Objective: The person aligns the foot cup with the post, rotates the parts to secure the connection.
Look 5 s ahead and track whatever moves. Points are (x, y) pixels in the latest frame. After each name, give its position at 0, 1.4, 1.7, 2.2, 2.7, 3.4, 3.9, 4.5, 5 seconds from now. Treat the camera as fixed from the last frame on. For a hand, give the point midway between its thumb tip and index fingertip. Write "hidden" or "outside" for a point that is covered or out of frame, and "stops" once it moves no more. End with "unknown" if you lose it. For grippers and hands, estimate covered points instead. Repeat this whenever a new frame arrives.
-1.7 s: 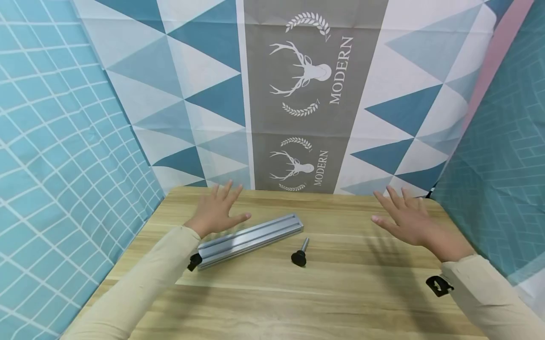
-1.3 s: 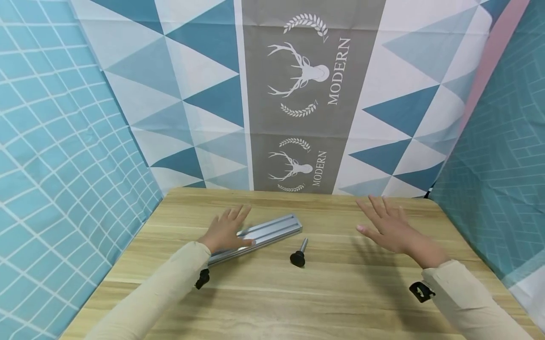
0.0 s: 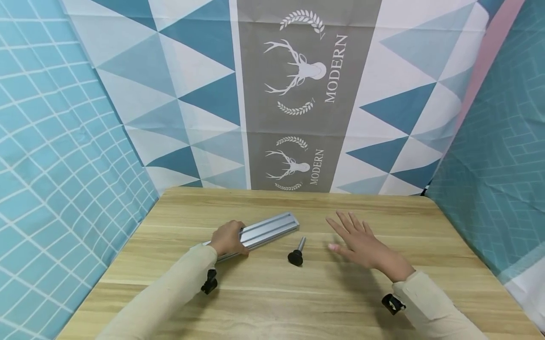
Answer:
silver aluminum profile post: (249, 236) (256, 200) (252, 202) (252, 209) (254, 212) (259, 214) (261, 214) stops
left hand: (241, 244) (249, 206) (253, 210) (255, 215) (255, 220) (250, 224) (253, 227) stops

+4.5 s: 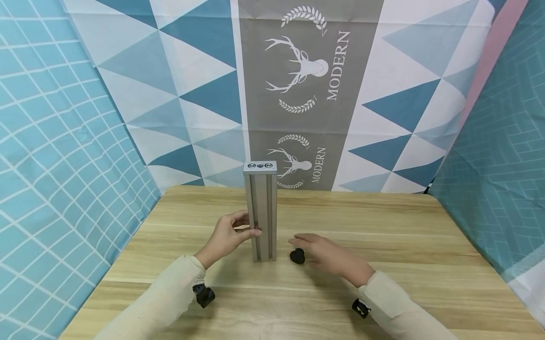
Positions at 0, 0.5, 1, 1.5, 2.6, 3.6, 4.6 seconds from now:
silver aluminum profile post: (262, 212) (265, 214) (265, 213) (265, 213) (274, 214) (279, 215) (279, 215)
black foot cup with threaded stem: (298, 254) (301, 245) (304, 243) (317, 231) (330, 156) (298, 140) (282, 137)
left hand: (255, 226) (258, 227) (258, 227) (258, 227) (266, 228) (271, 230) (270, 230)
right hand: (294, 254) (289, 261) (297, 256) (310, 231) (334, 150) (294, 132) (267, 135)

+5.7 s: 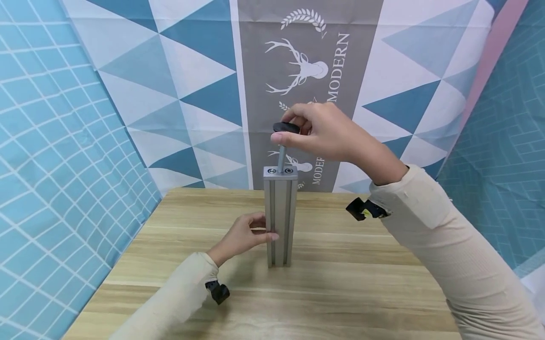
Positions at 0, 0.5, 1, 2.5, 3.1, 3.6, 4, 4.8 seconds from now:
left hand: (272, 230) (274, 207) stops

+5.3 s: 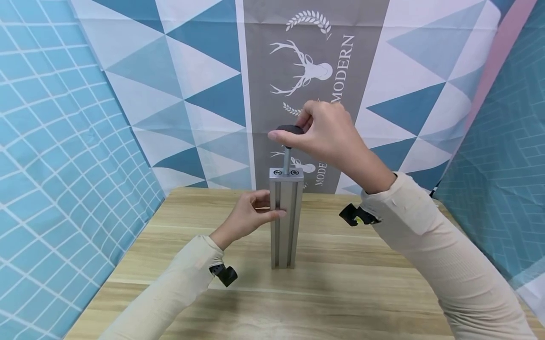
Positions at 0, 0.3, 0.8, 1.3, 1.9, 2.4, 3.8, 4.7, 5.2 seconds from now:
right hand: (283, 133) (279, 128) (279, 137) (279, 137) (278, 134) (279, 136) (279, 140) (281, 136) (275, 125)

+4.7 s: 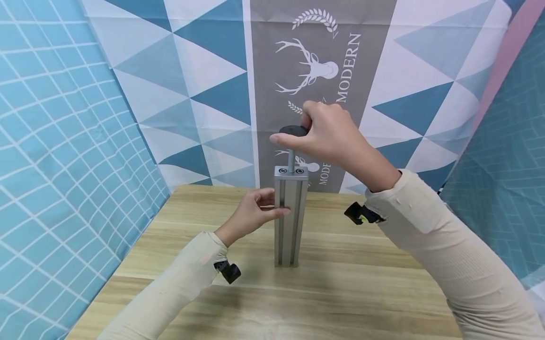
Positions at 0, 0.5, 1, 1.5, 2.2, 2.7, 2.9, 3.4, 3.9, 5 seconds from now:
right hand: (287, 135) (281, 124) (283, 134) (286, 134) (283, 133) (282, 133) (281, 132) (287, 135) (289, 134) (289, 139)

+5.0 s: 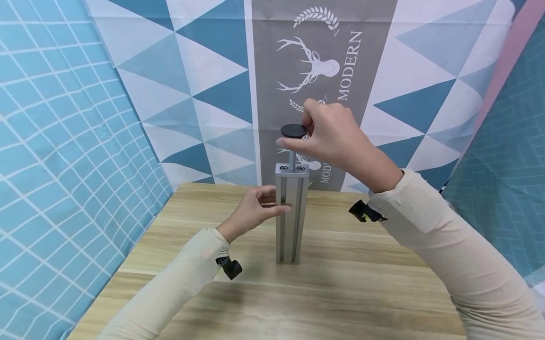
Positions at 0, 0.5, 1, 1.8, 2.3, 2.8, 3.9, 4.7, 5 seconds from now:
silver aluminum profile post: (290, 214) (290, 214) (290, 215) (291, 214) (291, 214) (290, 215) (291, 213) (309, 207) (317, 202)
black foot cup with threaded stem: (294, 139) (292, 141) (295, 138) (296, 140) (294, 138) (295, 140) (298, 137) (336, 138) (351, 139)
left hand: (285, 205) (285, 205) (285, 205) (285, 204) (286, 205) (285, 206) (284, 195) (312, 191) (321, 193)
right hand: (289, 137) (283, 131) (289, 134) (283, 136) (288, 134) (283, 127) (293, 131) (338, 125) (352, 127)

